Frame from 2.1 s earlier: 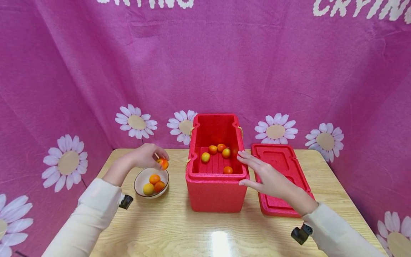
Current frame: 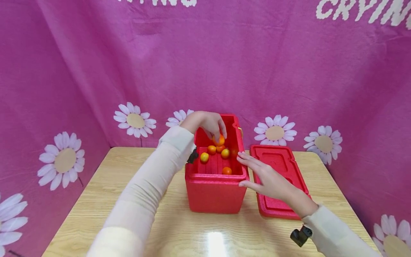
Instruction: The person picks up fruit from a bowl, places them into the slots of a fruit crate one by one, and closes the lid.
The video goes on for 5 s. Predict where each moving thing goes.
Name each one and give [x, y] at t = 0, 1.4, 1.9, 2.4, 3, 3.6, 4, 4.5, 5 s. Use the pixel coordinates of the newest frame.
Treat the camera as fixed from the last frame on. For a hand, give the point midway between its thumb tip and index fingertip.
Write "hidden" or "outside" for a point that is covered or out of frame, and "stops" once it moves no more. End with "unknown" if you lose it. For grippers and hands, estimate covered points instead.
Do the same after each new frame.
small orange fruit: [220, 140] [215, 155] stops

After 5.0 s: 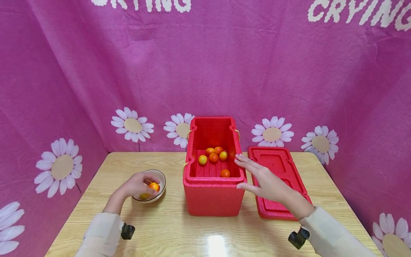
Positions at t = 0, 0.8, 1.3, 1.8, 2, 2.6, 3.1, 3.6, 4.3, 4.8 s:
small orange fruit: [154, 187] [159, 183] [163, 178] [167, 173] [168, 171] [171, 168] [184, 160] [201, 152] [214, 151] [214, 160]
left hand: [163, 186] [168, 182] [171, 177] [175, 173] [177, 171] [180, 167] [192, 158] [209, 150] [223, 148] unknown

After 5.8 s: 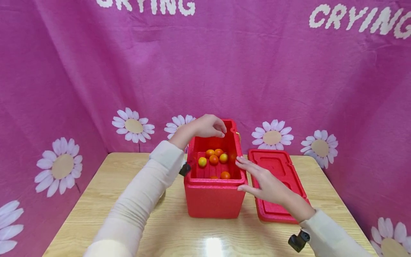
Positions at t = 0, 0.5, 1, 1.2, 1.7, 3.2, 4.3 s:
small yellow fruit: [146, 194] [146, 194] [146, 194] [146, 194] [146, 194] [148, 186] [158, 187]
left hand: [225, 135] [192, 147] [170, 167] [164, 175] [154, 190] [156, 186] [166, 186]

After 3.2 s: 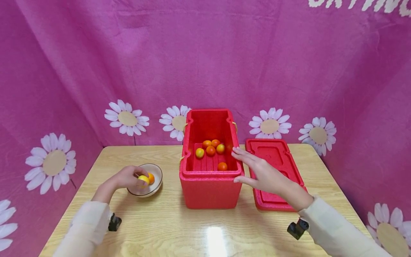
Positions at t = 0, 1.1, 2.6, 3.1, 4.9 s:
small yellow fruit: [143, 180] [153, 180] [165, 165] [169, 161] [211, 143]
left hand: [153, 179] [163, 178] [174, 162] [178, 158] [220, 143]

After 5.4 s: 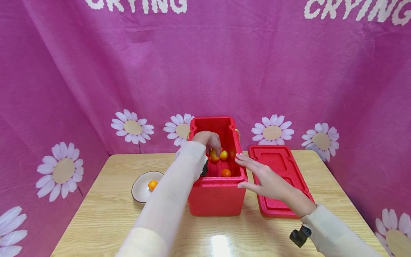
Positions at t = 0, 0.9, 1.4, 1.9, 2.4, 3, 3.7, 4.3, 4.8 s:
small yellow fruit: [211, 159] [204, 177] stops

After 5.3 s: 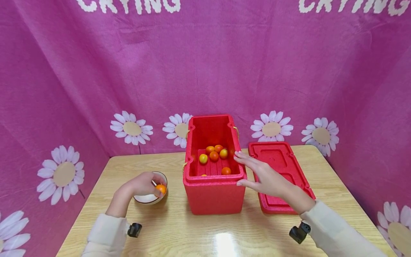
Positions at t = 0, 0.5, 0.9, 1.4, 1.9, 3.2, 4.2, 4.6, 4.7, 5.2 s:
small orange fruit: [161, 190] [163, 182] [167, 174] [183, 157] [205, 135] [213, 164] stops
left hand: [168, 189] [171, 182] [177, 172] [191, 156] [212, 135] [229, 135] [282, 177] [282, 183] [278, 180] [262, 178]
right hand: [236, 168] [236, 169] [236, 169] [236, 169] [236, 169] [237, 169] [272, 175] [293, 184] [296, 184] [307, 185]

